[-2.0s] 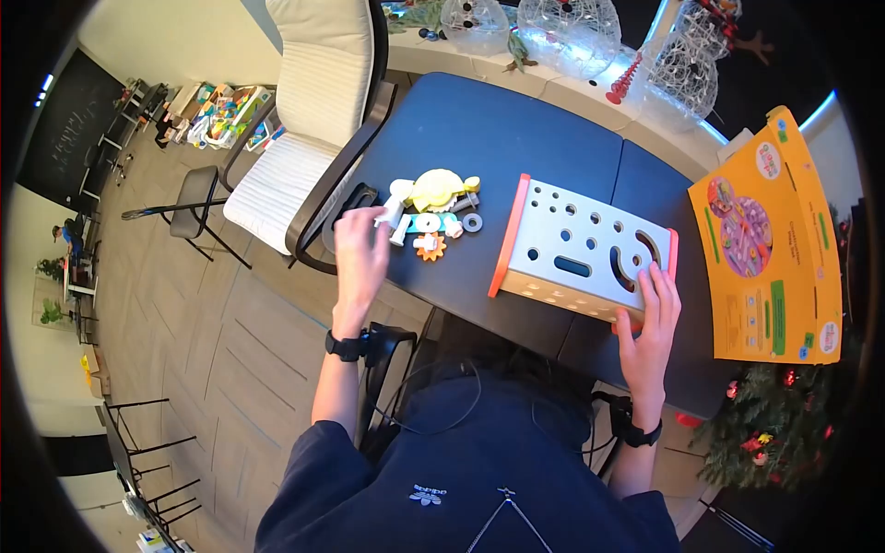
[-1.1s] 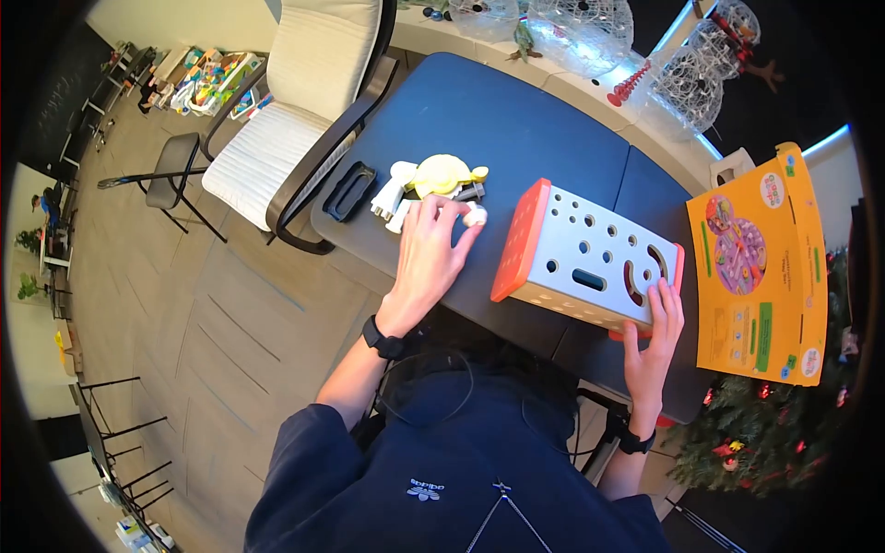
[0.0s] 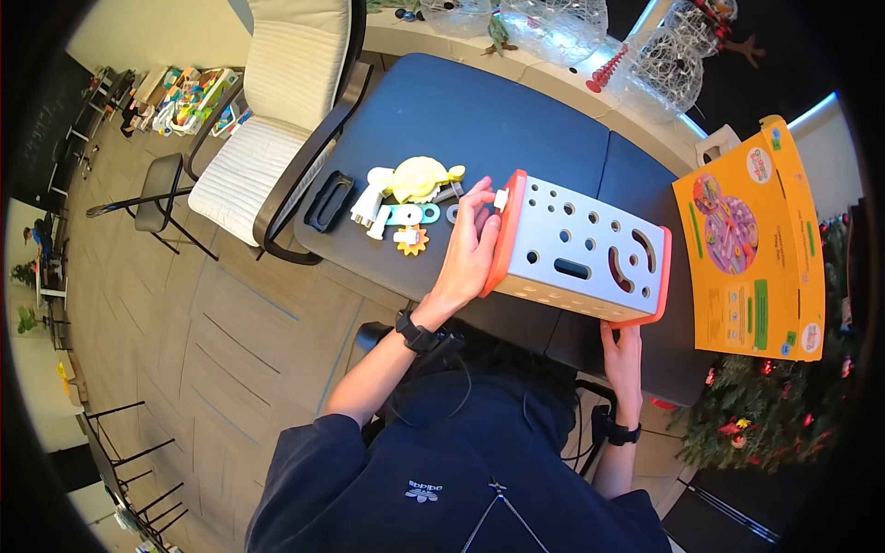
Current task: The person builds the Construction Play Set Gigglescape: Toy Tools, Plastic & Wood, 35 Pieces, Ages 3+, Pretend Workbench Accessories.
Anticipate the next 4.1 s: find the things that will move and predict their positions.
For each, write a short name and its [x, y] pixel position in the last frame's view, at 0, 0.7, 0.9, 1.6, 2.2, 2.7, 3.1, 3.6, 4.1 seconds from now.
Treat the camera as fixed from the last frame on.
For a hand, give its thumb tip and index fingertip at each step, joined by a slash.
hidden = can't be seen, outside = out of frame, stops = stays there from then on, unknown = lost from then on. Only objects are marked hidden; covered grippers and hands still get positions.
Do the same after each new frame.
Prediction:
wooden toy toolbox with red ends: [581, 252] [590, 228] [587, 240] stops
white toy nut: hidden hidden hidden hidden hidden [454, 241] [496, 302] [511, 278] [527, 231]
left hand: [496, 218]/[496, 198] [496, 196]/[500, 188] [498, 208]/[500, 200] [419, 216]/[400, 200] [439, 227]/[422, 212] [455, 250]/[443, 245] [487, 322]/[495, 313] [485, 291]/[490, 277] [536, 168]/[525, 151]
right hand: [604, 324]/[611, 312] [667, 280]/[667, 265] [669, 273]/[667, 258] [555, 330]/[553, 323] [529, 322]/[525, 312] [518, 313]/[515, 305] [499, 316]/[499, 298] [517, 287]/[523, 272] [528, 246]/[537, 233]

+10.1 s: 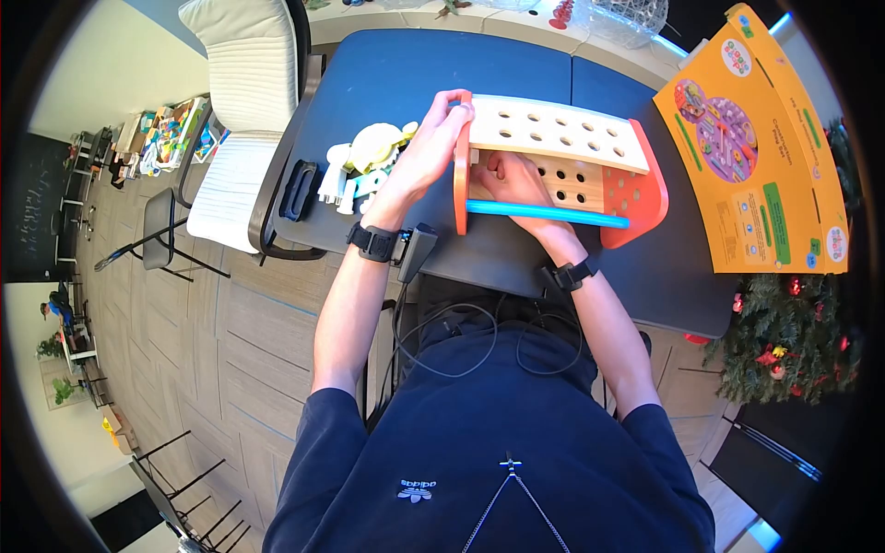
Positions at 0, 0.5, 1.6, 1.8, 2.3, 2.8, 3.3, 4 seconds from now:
wooden toy toolbox with red ends: [557, 165] hidden [569, 184] [568, 194] [557, 158] stops
orange toy gear: hidden hidden [381, 210] [381, 210] [381, 210] [381, 210] [382, 205] [402, 219]
right hand: [476, 171]/[492, 168] [482, 165]/[481, 150] [662, 237]/[668, 204] [646, 261]/[651, 232] [606, 238]/[610, 226] [562, 283]/[560, 274] [399, 242]/[394, 218] [410, 216]/[410, 223]

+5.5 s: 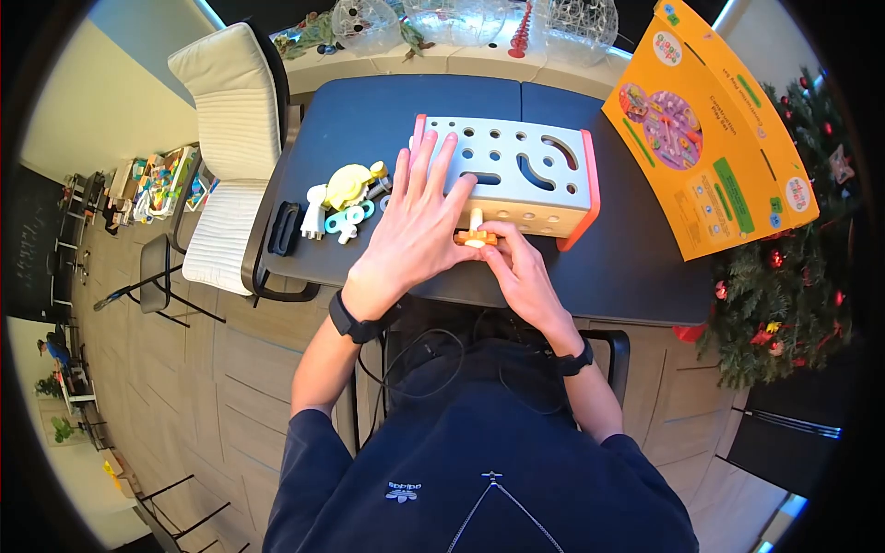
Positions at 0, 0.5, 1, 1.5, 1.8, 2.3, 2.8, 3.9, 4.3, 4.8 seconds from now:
wooden toy toolbox with red ends: [507, 177] [508, 176] [510, 175] [508, 171] [499, 169] [497, 166] [508, 170] [508, 171] [498, 183] [494, 218]
orange toy gear: [476, 238] [476, 215] [481, 214] stops
white toy bolt: [476, 228] [478, 225] [481, 225] [483, 222] [521, 224] stops
gray toy bolt: [379, 188] [379, 188] [379, 188] [379, 188] [390, 190] [415, 196] [451, 204] [535, 211] [546, 231] [541, 240]
left hand: [482, 247]/[469, 182] [475, 230]/[466, 184] [486, 230]/[472, 186] [485, 225]/[471, 182] [442, 194]/[429, 167] [399, 177]/[374, 180] [455, 222]/[441, 210] [512, 272]/[516, 265] [481, 258]/[483, 240] [465, 257]/[450, 198]
right hand: [485, 249]/[480, 228] [489, 230]/[486, 209] [495, 226]/[487, 209] [495, 226]/[491, 207] [505, 240]/[508, 214] [562, 226]/[561, 208] [597, 223]/[594, 209] [536, 222]/[550, 183] [543, 244]/[568, 216] [565, 233]/[532, 243]

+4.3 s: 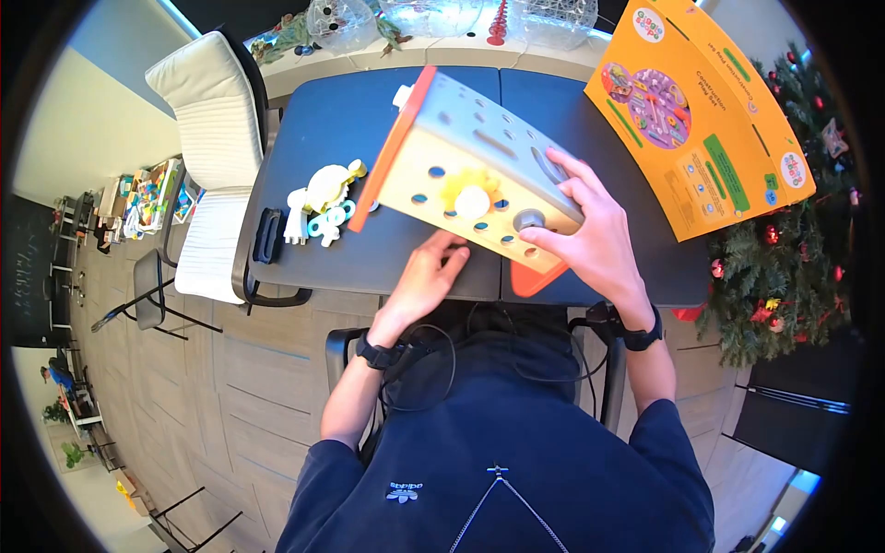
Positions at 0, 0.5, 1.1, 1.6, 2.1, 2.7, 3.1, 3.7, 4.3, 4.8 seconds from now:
wooden toy toolbox with red ends: [473, 174] [474, 211] [474, 229] stops
gray toy bolt: [530, 221] [527, 229] [504, 259] stops
gray toy nut: [368, 201] [368, 201] [368, 201] [372, 201] [461, 236] [501, 254] stops
left hand: [465, 252]/[467, 233] [448, 252]/[429, 193] [430, 259]/[421, 214] [378, 209]/[363, 199] [443, 249]/[458, 225] [487, 265]/[497, 243] [494, 272]/[478, 260] [492, 272]/[476, 262] [490, 263]/[481, 259] [489, 274]/[484, 253]
right hand: [527, 235]/[552, 204] [551, 221]/[518, 233] [526, 254]/[511, 244] [527, 258]/[512, 249] [527, 259]/[512, 245] [525, 261]/[516, 237] stops

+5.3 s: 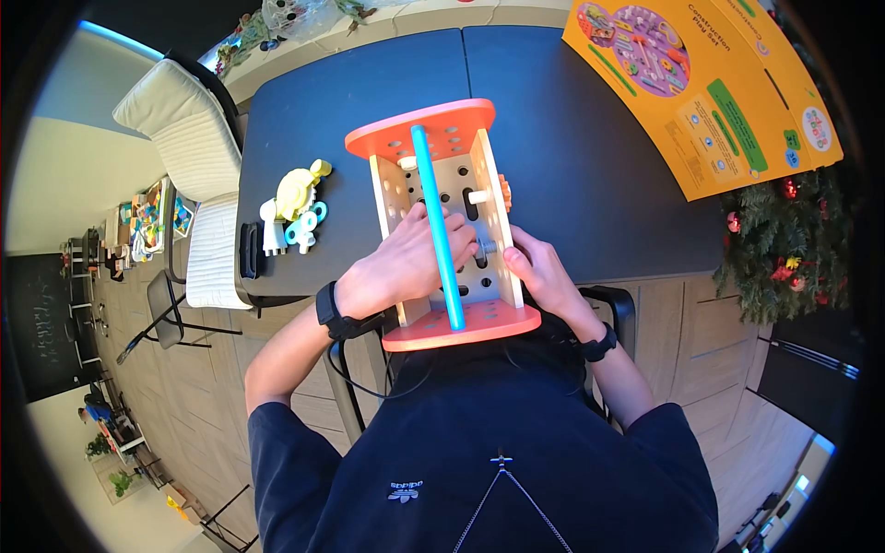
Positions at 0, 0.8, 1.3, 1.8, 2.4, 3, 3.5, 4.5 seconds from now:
left hand: [468, 261]/[463, 240] [478, 261]/[473, 239] [486, 254]/[473, 239] [491, 256]/[477, 239] [494, 252]/[477, 242] [499, 257]/[471, 242] [496, 256]/[473, 250] [445, 262]/[461, 248]
right hand: [502, 252]/[497, 217] [504, 252]/[497, 218] [503, 252]/[498, 217] [503, 252]/[498, 216] [504, 252]/[498, 217] [505, 251]/[498, 217] [507, 250]/[499, 217] [500, 273]/[504, 249]

